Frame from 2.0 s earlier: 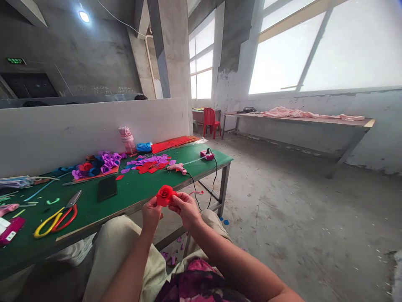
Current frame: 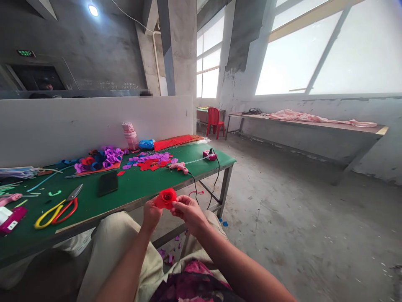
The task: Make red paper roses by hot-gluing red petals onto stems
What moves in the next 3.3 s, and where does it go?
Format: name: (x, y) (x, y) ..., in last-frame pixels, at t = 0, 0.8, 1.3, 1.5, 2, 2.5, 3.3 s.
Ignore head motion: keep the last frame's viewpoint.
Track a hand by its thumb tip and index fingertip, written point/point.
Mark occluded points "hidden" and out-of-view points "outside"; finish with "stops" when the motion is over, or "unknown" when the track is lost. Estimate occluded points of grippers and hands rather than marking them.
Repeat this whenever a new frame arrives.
red paper rose: (167, 198) (167, 199) (171, 205) (171, 205) (166, 200) (133, 185) (146, 185)
left hand: (164, 205)/(164, 207) (165, 205)/(166, 206) (171, 205)/(176, 200) (172, 206)/(175, 200) (167, 200)/(167, 198) (143, 192)/(143, 193) (149, 195)/(150, 197)
right hand: (172, 202)/(177, 203) (180, 195)/(179, 201) (179, 198)/(180, 204) (179, 199)/(180, 204) (183, 201)/(183, 206) (190, 233)/(194, 238) (154, 188)/(152, 179)

